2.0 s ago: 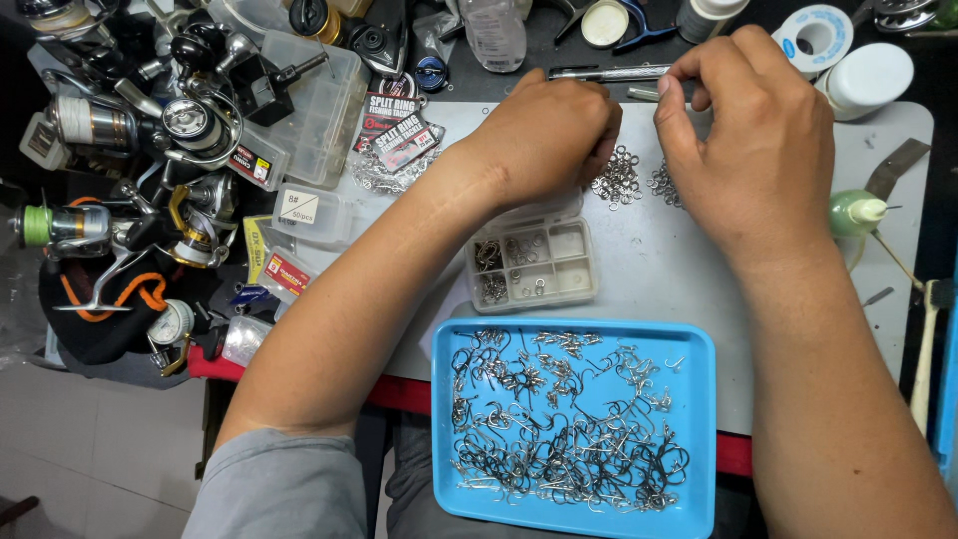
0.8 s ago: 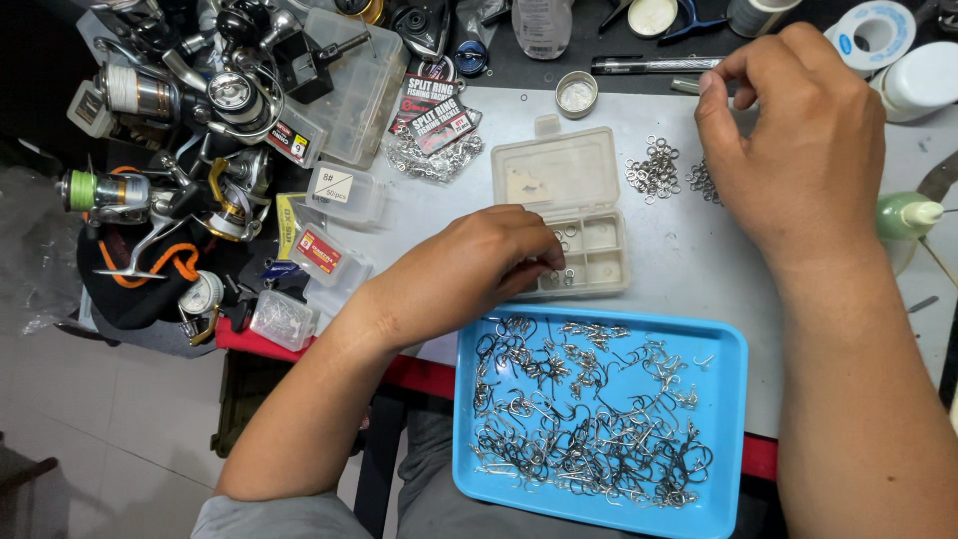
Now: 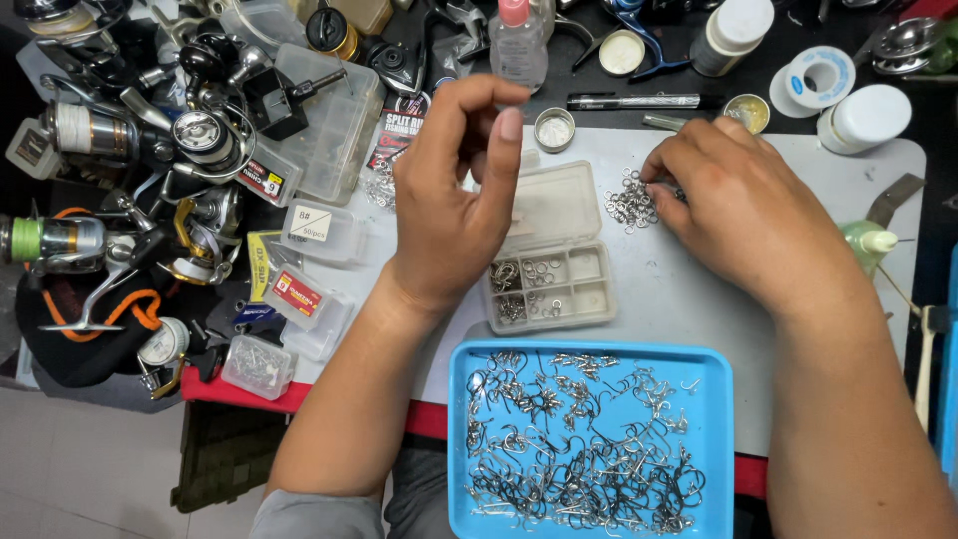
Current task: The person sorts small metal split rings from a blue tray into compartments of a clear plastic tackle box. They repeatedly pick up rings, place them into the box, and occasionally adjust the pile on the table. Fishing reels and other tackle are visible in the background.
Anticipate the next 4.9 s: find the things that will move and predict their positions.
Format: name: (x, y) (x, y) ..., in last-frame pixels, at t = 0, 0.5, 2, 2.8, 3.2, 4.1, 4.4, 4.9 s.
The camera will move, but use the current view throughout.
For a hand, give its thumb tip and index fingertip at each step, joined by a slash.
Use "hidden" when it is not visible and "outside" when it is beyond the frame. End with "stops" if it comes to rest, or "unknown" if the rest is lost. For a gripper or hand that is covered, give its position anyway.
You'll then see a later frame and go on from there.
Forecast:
small metal split ring: hidden hidden (647, 207) (612, 228) (532, 289) hidden hidden hidden
left hand: (516, 129)/(526, 113) (510, 157)/(518, 149) (514, 148)/(506, 155) (512, 150)/(502, 156) (509, 149)/(496, 157) (518, 151)/(507, 159) stops
right hand: (659, 195)/(659, 182) (654, 199)/(660, 180) (656, 223)/(657, 199) (615, 225)/(622, 218) (537, 304)/(543, 297) (670, 230)/(667, 206) (663, 231)/(659, 210) (662, 224)/(658, 213)

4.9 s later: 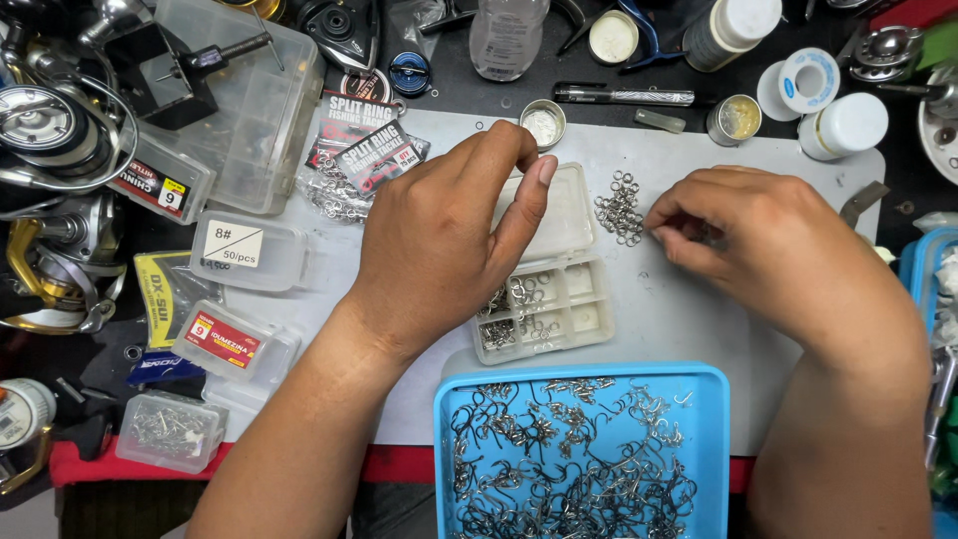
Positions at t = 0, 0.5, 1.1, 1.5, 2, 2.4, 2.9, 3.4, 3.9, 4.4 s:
small metal split ring: hidden (637, 231) (554, 332) hidden hidden hidden hidden hidden hidden hidden
left hand: (543, 166)/(523, 173) (541, 166)/(522, 174) (533, 165)/(514, 170) (536, 172)/(517, 172) (545, 170)/(525, 176) (543, 169)/(524, 174) (546, 171)/(529, 174) (552, 171)/(541, 176) (554, 175)/(541, 177) (559, 180)/(544, 183)
right hand: (665, 237)/(661, 224) (655, 235)/(662, 236) (556, 353)/(569, 344) (621, 273)/(616, 258) (651, 236)/(646, 221) (685, 237)/(685, 236) (685, 253)/(677, 247) (721, 332)/(677, 271) (711, 315)/(656, 252) (708, 328)/(659, 263)

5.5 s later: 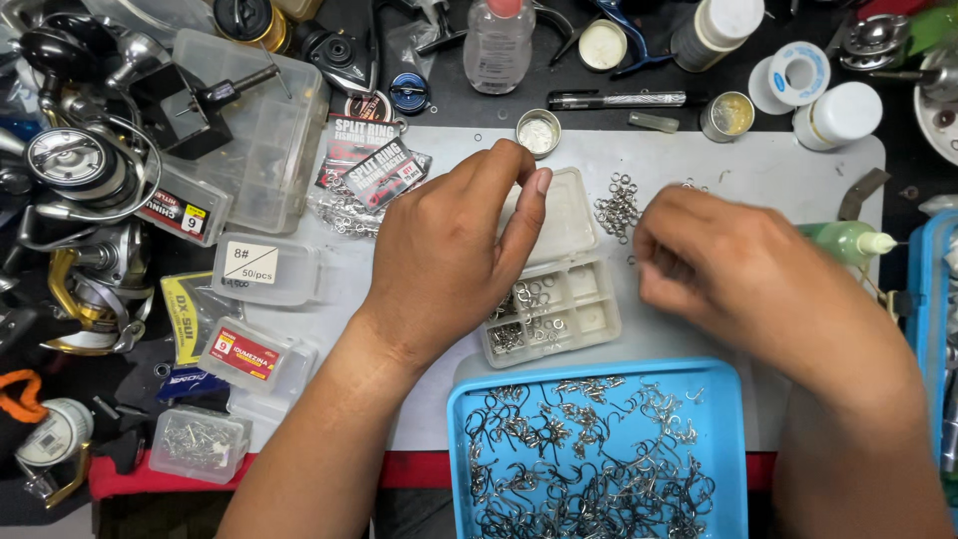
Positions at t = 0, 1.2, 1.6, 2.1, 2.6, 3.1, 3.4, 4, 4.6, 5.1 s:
small metal split ring: hidden hidden hidden hidden hidden hidden (610, 212) (595, 254) (576, 304) hidden
left hand: (540, 180)/(521, 184) (533, 174)/(513, 182) (533, 176)/(515, 182) (537, 178)/(518, 182) (534, 179)/(513, 180) (580, 219)/(571, 214) (609, 221)/(606, 203) (613, 199)/(607, 204) (573, 301)/(580, 298) (616, 260)/(618, 248)
right hand: (647, 278)/(667, 275) (628, 300)/(632, 291) (638, 262)/(629, 247) (626, 246)/(632, 229) (632, 250)/(628, 244) (695, 175)/(691, 171) (749, 132)/(745, 132) (766, 134)/(767, 131) (746, 145)/(742, 142) (773, 138)/(764, 137)

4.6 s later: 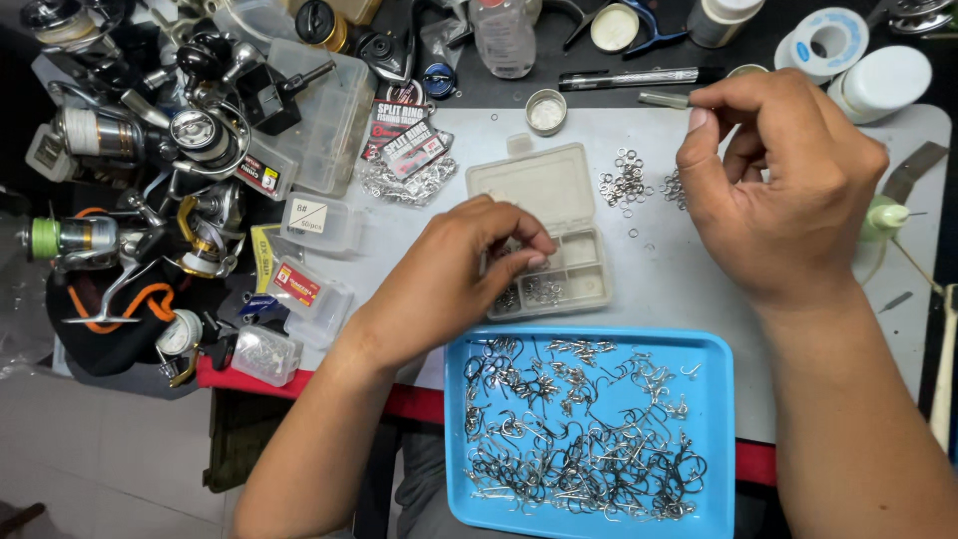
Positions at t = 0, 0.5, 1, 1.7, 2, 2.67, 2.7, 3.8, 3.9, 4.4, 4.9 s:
small metal split ring: (633, 234) (633, 234) (633, 234) (633, 234) (633, 234) hidden hidden (553, 296) (554, 296) hidden hidden
left hand: (543, 253)/(550, 251) (590, 220)/(593, 210) (595, 178)/(593, 177) (543, 281)/(538, 279) (534, 291)/(531, 288) (624, 247)/(628, 241) (624, 243)/(629, 239) (549, 298)/(540, 297) (551, 297)/(543, 295) (600, 243)/(599, 226) (564, 243)/(566, 229)
right hand: (709, 108)/(703, 104) (730, 98)/(724, 98) (726, 99)/(721, 101) (706, 110)/(701, 114) (708, 109)/(700, 110) (717, 105)/(711, 111) (719, 104)/(712, 110) (714, 105)/(710, 108) (715, 105)/(712, 105) (670, 136)/(669, 123) (634, 203)/(625, 174)

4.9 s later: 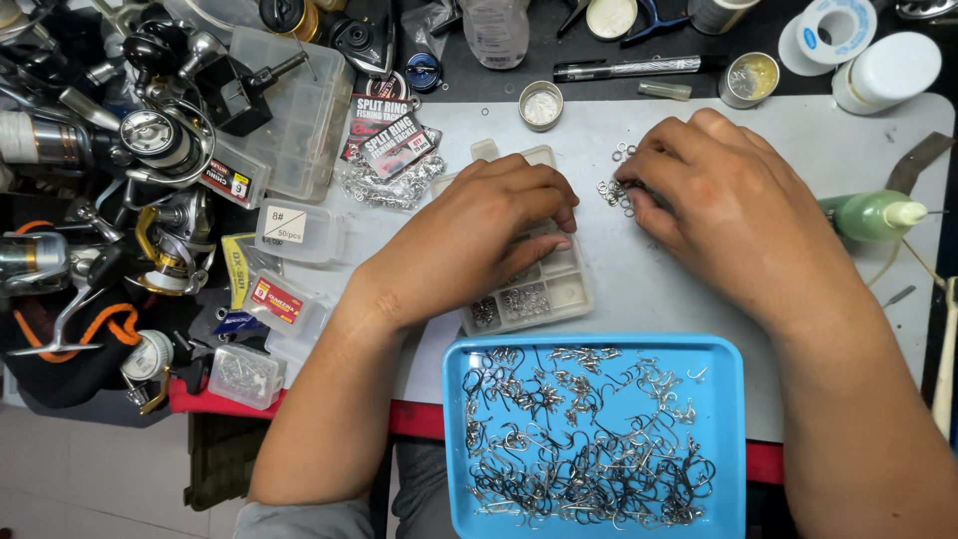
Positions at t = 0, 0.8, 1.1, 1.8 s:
left hand: (568, 248)/(568, 233) (511, 155)/(478, 172) (500, 149)/(472, 164) (528, 182)/(499, 188)
right hand: (637, 201)/(627, 170) (631, 182)/(637, 177) (597, 238)/(591, 225) (646, 187)/(640, 171)

